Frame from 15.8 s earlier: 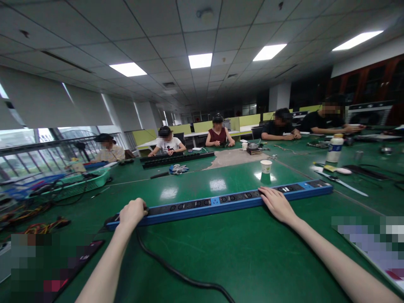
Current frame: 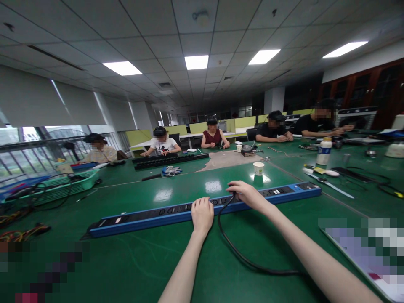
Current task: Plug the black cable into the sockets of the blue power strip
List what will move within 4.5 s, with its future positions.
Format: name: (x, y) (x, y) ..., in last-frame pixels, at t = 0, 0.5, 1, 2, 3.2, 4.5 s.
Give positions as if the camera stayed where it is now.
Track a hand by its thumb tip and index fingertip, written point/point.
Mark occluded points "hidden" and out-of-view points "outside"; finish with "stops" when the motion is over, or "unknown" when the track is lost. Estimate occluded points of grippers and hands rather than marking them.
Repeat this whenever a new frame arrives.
black power cable with plug: (239, 255) (256, 224) (260, 222) (257, 220) (263, 227) (275, 227)
right hand: (237, 193)/(227, 191) (251, 186)/(258, 189) (245, 185)/(250, 184) (242, 190)/(247, 190) (265, 173)/(264, 173) (268, 191)/(265, 187)

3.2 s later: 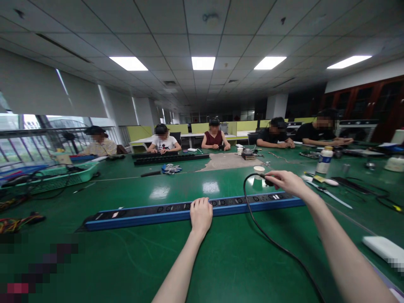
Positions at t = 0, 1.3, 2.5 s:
black power cable with plug: (262, 231) (273, 232) (284, 234)
right hand: (267, 177)/(266, 178) (269, 196)/(266, 192) (292, 192)/(287, 189)

